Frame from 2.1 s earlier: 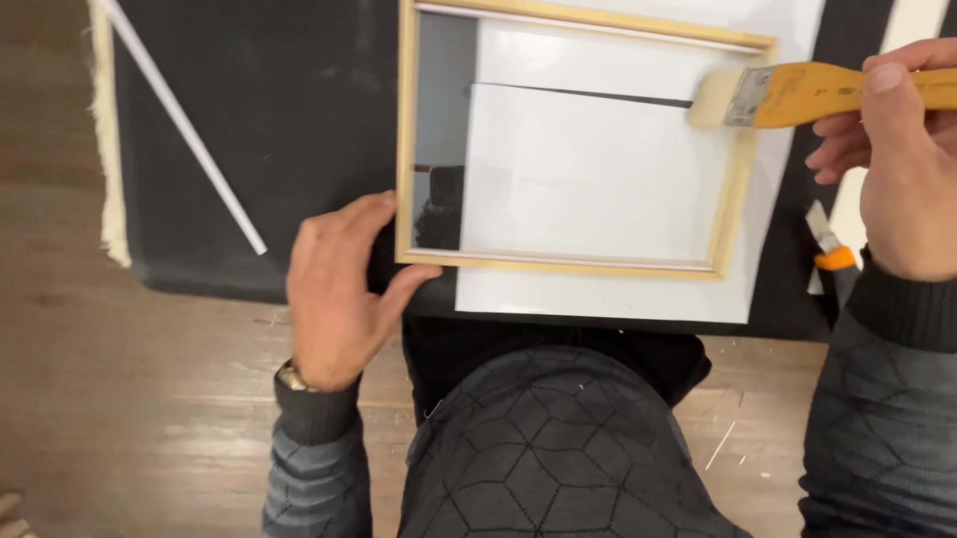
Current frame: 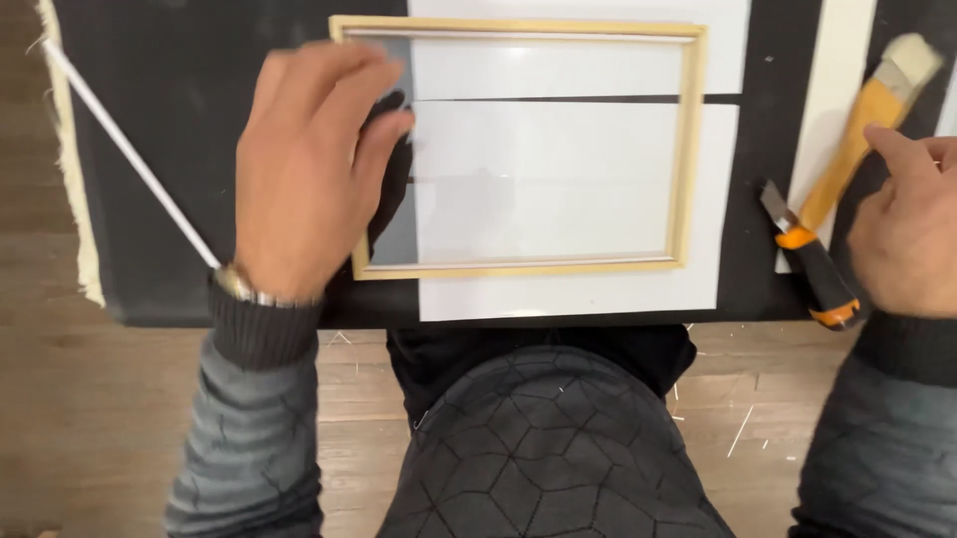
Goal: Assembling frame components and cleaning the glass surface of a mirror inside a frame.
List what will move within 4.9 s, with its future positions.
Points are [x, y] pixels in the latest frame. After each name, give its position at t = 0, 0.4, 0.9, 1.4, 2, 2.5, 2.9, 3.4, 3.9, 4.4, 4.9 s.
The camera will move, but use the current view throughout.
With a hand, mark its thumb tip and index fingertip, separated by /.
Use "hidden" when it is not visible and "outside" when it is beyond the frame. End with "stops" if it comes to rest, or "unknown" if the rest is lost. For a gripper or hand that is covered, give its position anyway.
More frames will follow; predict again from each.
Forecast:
wooden frame with glass: [523, 149] [521, 153] [516, 150] [559, 126] [538, 108] [526, 118] stops
short thin white strip: [132, 155] [132, 155] [132, 155] [132, 155] [132, 155] [75, 157] [590, 255] [629, 319] [579, 337] [460, 341] [389, 380]
left hand: [394, 122]/[387, 77] [474, 36]/[465, 14] [428, 35]/[426, 45] [427, 168]/[410, 149] [432, 161]/[413, 152] [163, 228]/[136, 243] [450, 277]/[462, 254] [515, 326]/[506, 305] [472, 337]/[460, 320] [374, 344]/[353, 334] [468, 386]/[470, 365]
right hand: [897, 184]/[882, 142] [578, 355]/[562, 320] [581, 346]/[578, 292] [647, 240]/[678, 150] [644, 191]/[654, 115] [678, 211]/[701, 160] [630, 277]/[611, 221] [683, 308]/[656, 305] [668, 325]/[645, 318] [618, 305]/[620, 298] [548, 356]/[539, 318]

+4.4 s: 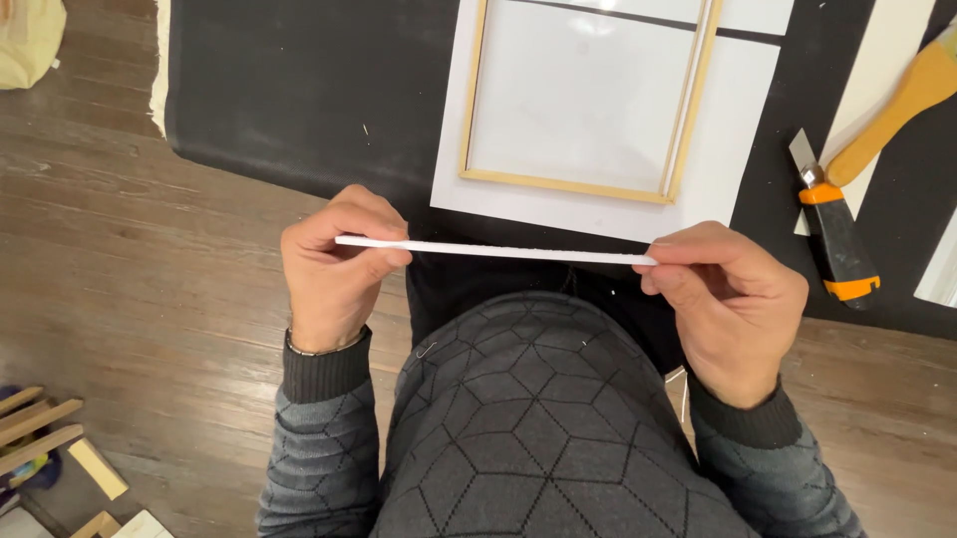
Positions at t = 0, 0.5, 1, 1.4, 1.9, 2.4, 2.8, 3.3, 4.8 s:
wooden frame with glass: [592, 57] [592, 57] [592, 57] [592, 57] [592, 57] [596, 85] [595, 84] [561, 80] [561, 80]
orange and black utility knife: [833, 224] [833, 224] [833, 224] [833, 224] [833, 224] [833, 224] [833, 224] [850, 213] [678, 305]
short thin white strip: [496, 251] [469, 258] [575, 301] [737, 220] [583, 198] [575, 139] [650, 140] [669, 136] [681, 130]
left hand: [413, 254]/[396, 237] [496, 297]/[501, 278] [560, 332]/[560, 309] [426, 228]/[428, 219] [454, 224]/[460, 162] [457, 218]/[467, 198] [567, 245]/[570, 205] [629, 240]/[653, 224] [670, 237]/[669, 216]
right hand: [656, 261]/[659, 253] [575, 307]/[573, 267] [570, 325]/[572, 306] [793, 248]/[783, 246] [685, 238]/[687, 219] [662, 240]/[660, 218] [669, 247]/[672, 219] [807, 267]/[884, 199] [631, 349]/[655, 340]

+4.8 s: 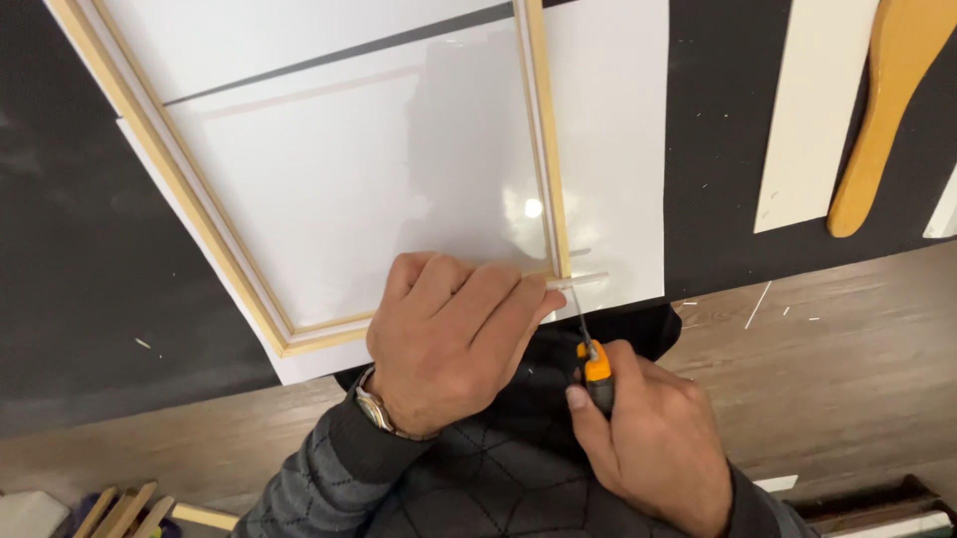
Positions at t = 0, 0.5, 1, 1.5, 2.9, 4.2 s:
orange and black utility knife: [595, 366] [584, 364] [585, 363] [586, 360] [703, 248] [859, 343]
short thin white strip: [441, 306] [450, 307] [452, 304] [445, 300] [420, 304] [448, 341]
left hand: [555, 294]/[541, 277] [556, 294]/[539, 278] [554, 294]/[541, 277] [543, 296]/[545, 272] [505, 311]/[531, 277] [471, 182]/[524, 129]
right hand: [575, 390]/[599, 366] [565, 388]/[588, 368] [567, 388]/[588, 364] [569, 386]/[594, 369] [663, 262]/[669, 231] [817, 365]/[823, 350]

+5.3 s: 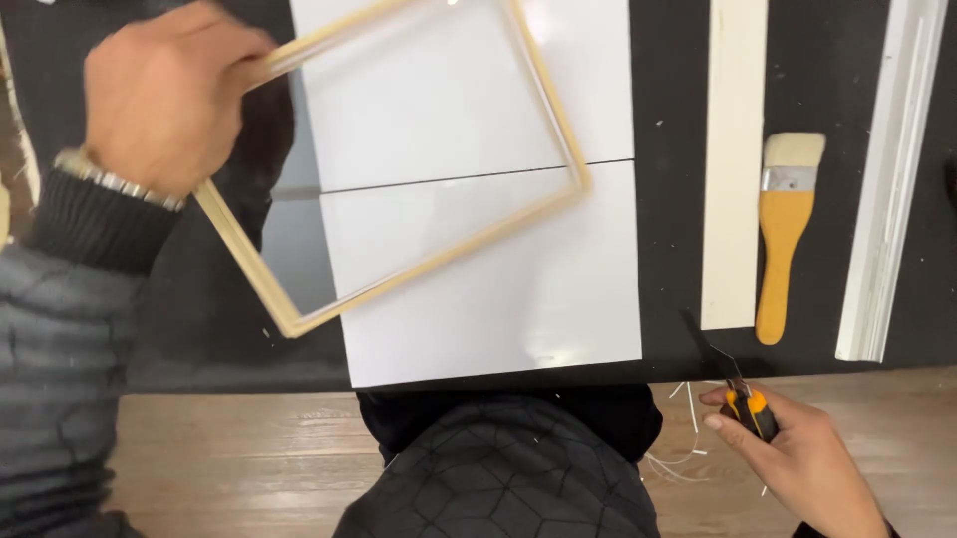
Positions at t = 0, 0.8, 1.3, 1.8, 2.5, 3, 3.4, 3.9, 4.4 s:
wooden frame with glass: [374, 138] [219, 170] [246, 156] stops
orange and black utility knife: [743, 400] [760, 133] [753, 160] [745, 186] stops
white paper sheet: [464, 82] [464, 82] [464, 82] [610, 121] [512, 245] [664, 171] [475, 155] [709, 123] [726, 122]
left hand: [251, 63]/[254, 60] [127, 276]/[121, 257] [417, 340]/[426, 317] [447, 345]/[442, 313] [451, 354]/[459, 316] [453, 349]/[447, 314] [462, 347]/[457, 311] [476, 351]/[472, 313] [482, 349]/[484, 309]
right hand: [705, 418]/[717, 407] [725, 160]/[786, 153] [645, 67]/[723, 21] [778, 165]/[791, 173] [657, 251]/[701, 240] [840, 256]/[901, 233] [691, 230]/[699, 219] [795, 238]/[815, 223] [753, 217]/[756, 216]

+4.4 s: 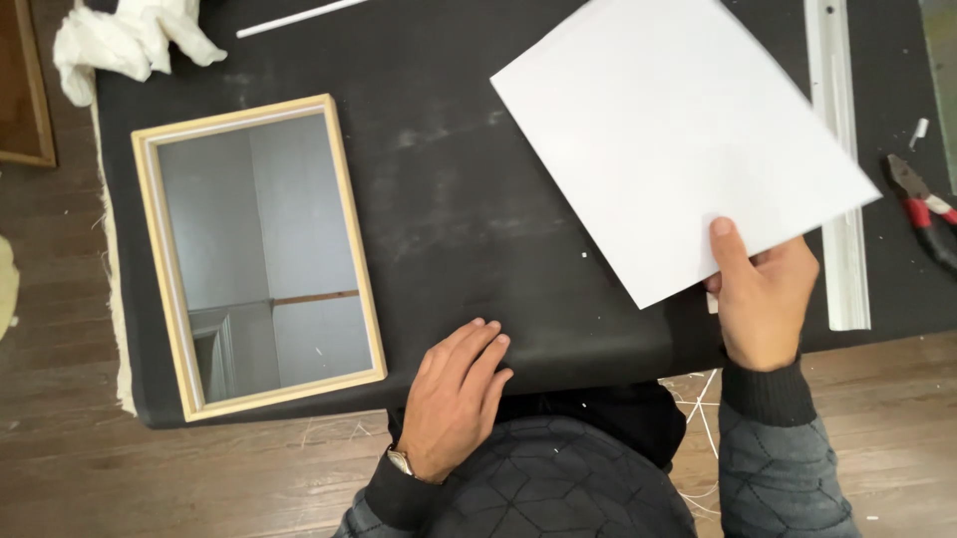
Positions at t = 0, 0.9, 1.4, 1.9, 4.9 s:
wooden frame with glass: [257, 259] [257, 259] [257, 259] [257, 259] [323, 234]
white paper sheet: [680, 142] outside outside outside hidden
left hand: [506, 374]/[503, 335] [485, 342]/[476, 316] [421, 334]/[402, 309] [438, 325]/[422, 304] [248, 337]/[262, 313]
right hand: [720, 221]/[723, 221] outside outside outside [565, 270]/[543, 264]

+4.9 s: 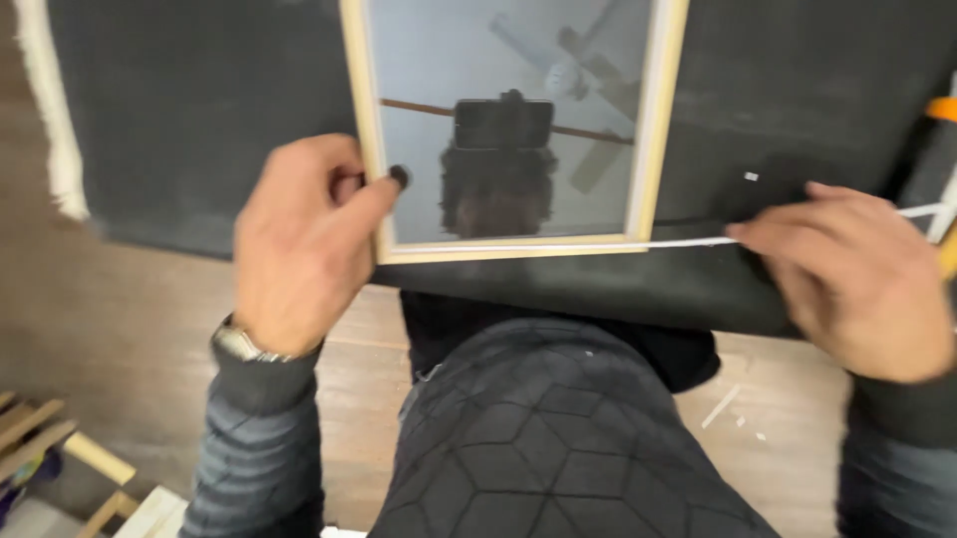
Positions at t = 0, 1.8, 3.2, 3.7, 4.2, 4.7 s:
wooden frame with glass: [511, 90] [559, 51] stops
orange and black utility knife: [941, 127] [938, 524] [638, 362] [637, 360] [632, 359] [807, 335]
long thin white strip: [703, 242] [789, 233] [771, 235] [774, 235] [775, 235] [782, 232]
left hand: [359, 199]/[393, 176] [633, 250]/[645, 232] [633, 265]/[646, 245] [633, 264]/[647, 242] stops
right hand: [765, 244]/[748, 228] [866, 517]/[872, 487] [615, 413]/[651, 339] [615, 407]/[652, 342] [611, 408]/[648, 339] [748, 375]/[822, 332]

